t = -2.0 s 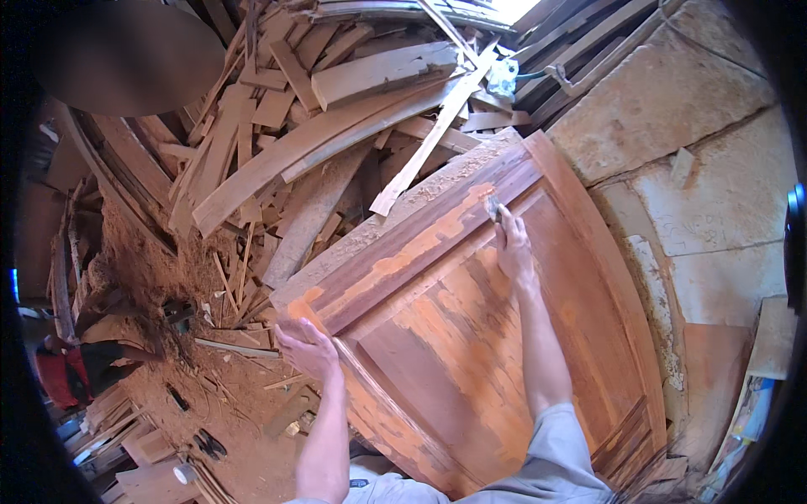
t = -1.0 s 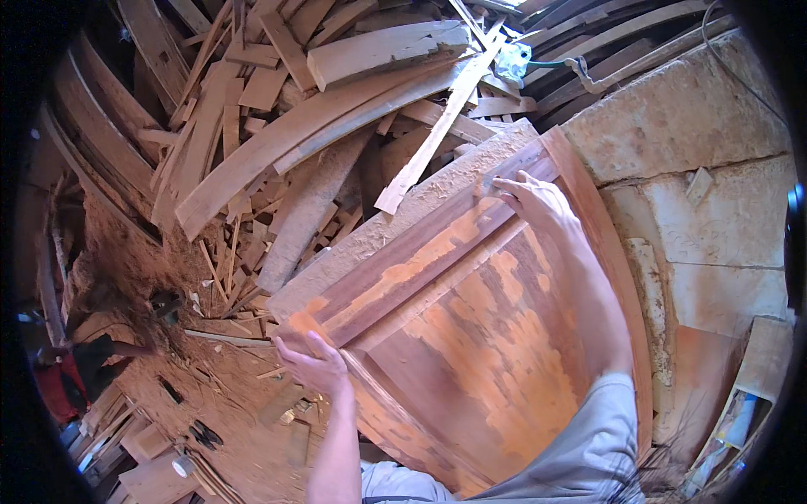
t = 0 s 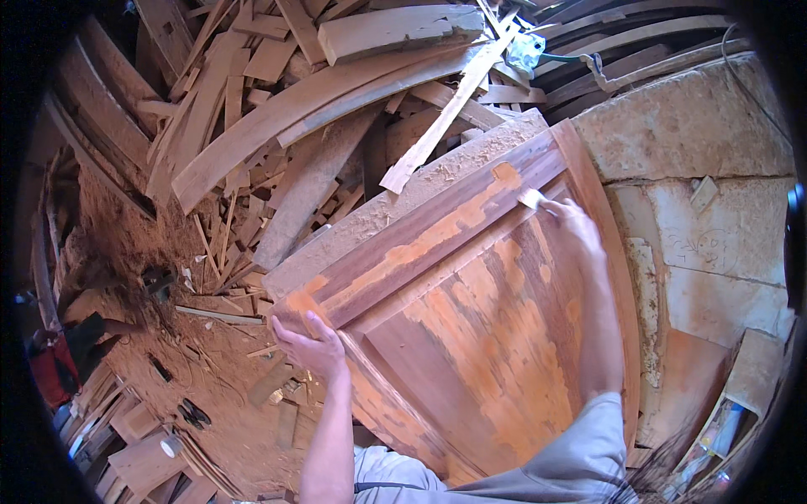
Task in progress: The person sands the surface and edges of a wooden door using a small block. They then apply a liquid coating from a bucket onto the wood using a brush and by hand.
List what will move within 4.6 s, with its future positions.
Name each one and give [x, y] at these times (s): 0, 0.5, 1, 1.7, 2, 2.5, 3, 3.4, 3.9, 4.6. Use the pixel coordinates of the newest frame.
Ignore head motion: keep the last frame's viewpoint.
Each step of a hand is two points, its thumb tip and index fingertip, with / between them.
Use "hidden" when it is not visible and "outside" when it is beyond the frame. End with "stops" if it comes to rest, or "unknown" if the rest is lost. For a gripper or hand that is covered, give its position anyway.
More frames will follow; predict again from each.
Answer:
small putty knife: [540, 204] [515, 173] [526, 186] [535, 170] [523, 173] [537, 190] [504, 208] [546, 219] [519, 191] [511, 174]
right hand: [551, 215]/[547, 201] [528, 184]/[514, 167] [534, 197]/[530, 177] [539, 177]/[535, 164] [520, 169]/[517, 165] [530, 191]/[526, 193] [518, 211]/[512, 212] [545, 225]/[547, 210] [522, 202]/[520, 190] [526, 181]/[506, 167]

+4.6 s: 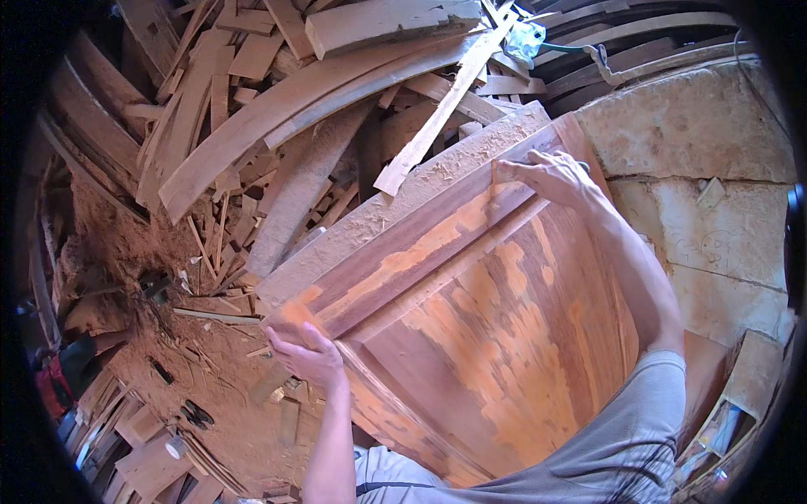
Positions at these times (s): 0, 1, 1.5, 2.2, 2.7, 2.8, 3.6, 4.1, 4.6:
small putty knife: [511, 171] [520, 205] [530, 197] [530, 219] [514, 212] [503, 235] [476, 402] [533, 252] [533, 185]
left hand: [304, 323]/[267, 329] [302, 323]/[267, 328] [306, 318]/[271, 325] [301, 319]/[266, 326] [306, 317]/[269, 323] [308, 316]/[272, 322] [309, 309]/[271, 313] [400, 193]/[387, 189] [410, 206]/[393, 219]
right hand: [526, 178]/[505, 164] [528, 218]/[529, 199] [531, 195]/[528, 189] [530, 221]/[529, 211] [509, 198]/[510, 205] [494, 223]/[493, 225] [491, 399]/[473, 384] [529, 255]/[536, 236] [537, 197]/[537, 180]

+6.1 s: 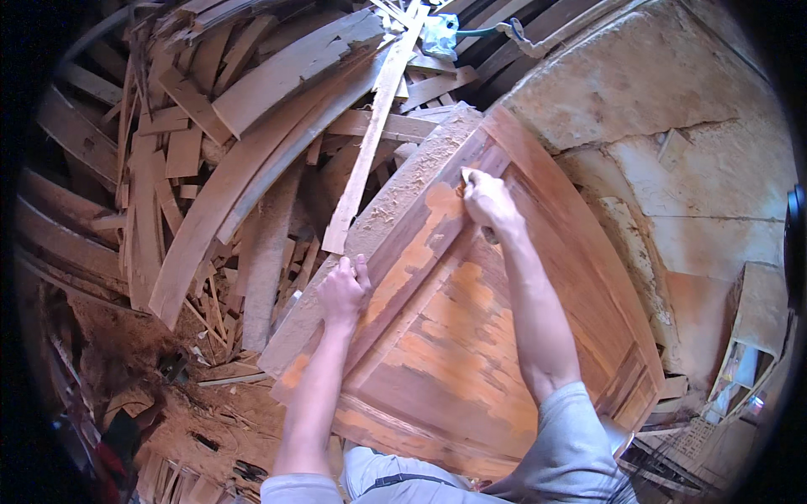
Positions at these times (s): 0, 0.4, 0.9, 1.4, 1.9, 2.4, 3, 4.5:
small putty knife: [472, 186] [489, 205] [495, 189] [475, 212] [467, 184] [490, 177] [454, 192] [481, 194]
right hand: [471, 182]/[465, 175] [485, 212]/[488, 197] [496, 196]/[495, 187] [480, 210]/[477, 200] [476, 193]/[472, 179] [489, 185]/[488, 174] [455, 191]/[453, 188] [483, 201]/[476, 187]

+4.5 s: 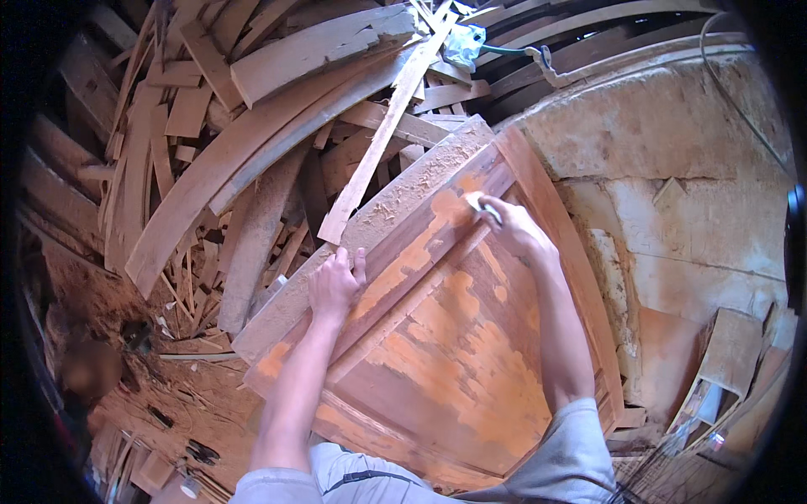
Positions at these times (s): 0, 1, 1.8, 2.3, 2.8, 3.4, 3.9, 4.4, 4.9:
small putty knife: [485, 209] [479, 190] [491, 189] [491, 178] [508, 195] [507, 204] [487, 187] [493, 183] [495, 172]
right hand: [487, 217]/[482, 201] [480, 194]/[478, 183] [491, 200]/[491, 185] [493, 178]/[493, 169] [503, 201]/[505, 182] [504, 204]/[500, 193] [491, 187]/[488, 182] [494, 198]/[494, 183] [499, 167]/[500, 161]

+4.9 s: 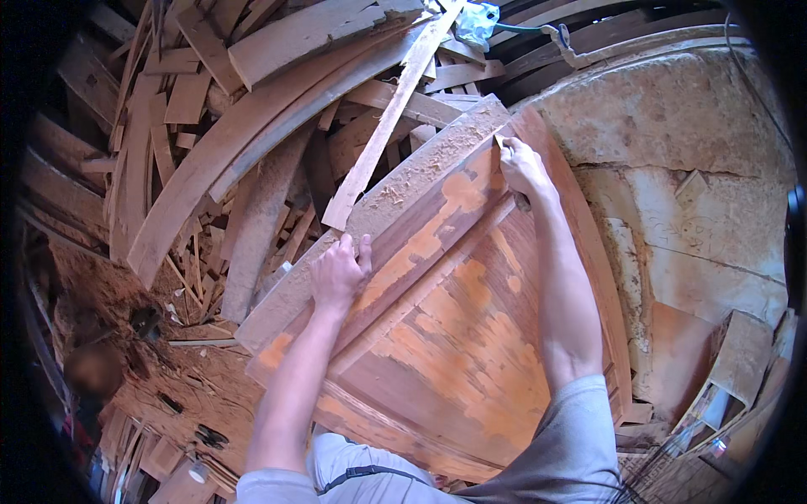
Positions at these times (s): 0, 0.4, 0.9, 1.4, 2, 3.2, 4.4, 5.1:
small putty knife: [506, 152] [500, 177] [498, 176] [495, 164] [499, 396] [428, 455] [430, 458] [417, 444]
right hand: [510, 147]/[511, 141] [498, 178]/[495, 168] [500, 185]/[501, 167] [498, 157]/[498, 152] [510, 383]/[493, 377] [434, 455]/[427, 449] [435, 460]/[424, 451] [424, 443]/[415, 438]

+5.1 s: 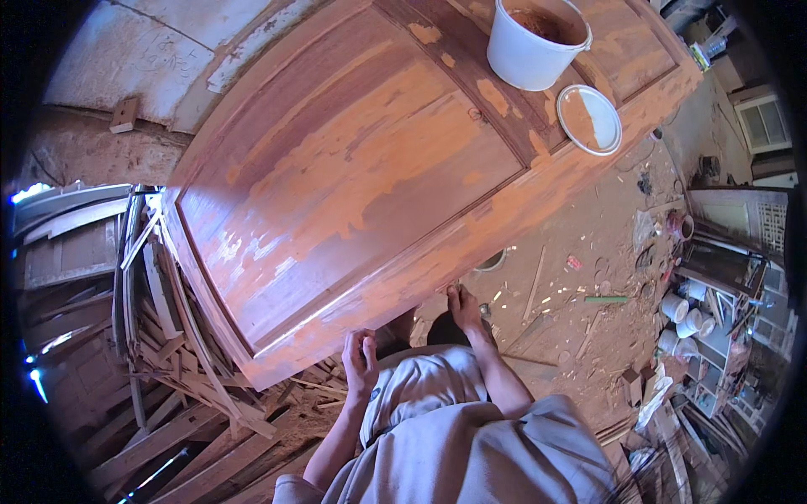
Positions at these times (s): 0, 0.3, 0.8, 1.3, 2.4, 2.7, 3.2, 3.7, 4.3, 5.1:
small putty knife: [456, 294] [466, 302] [497, 251] [450, 282] [561, 32] [543, 28] [537, 21] [547, 14] [540, 9] [554, 11]
left hand: [367, 340]/[371, 339] [398, 347]/[398, 342] [357, 359]/[361, 351] [347, 356]/[356, 350] [307, 315]/[309, 312] [303, 319]/[307, 318] [313, 308]/[316, 307] [321, 310]/[324, 308] stops
right hand: [450, 288]/[452, 290] [477, 298]/[480, 301] [492, 251]/[507, 248] [442, 286]/[461, 281] [581, 55]/[571, 36] [550, 35]/[541, 25] [548, 28]/[544, 21] [557, 21]/[557, 18] [549, 16]/[549, 13] [568, 16]/[576, 24]

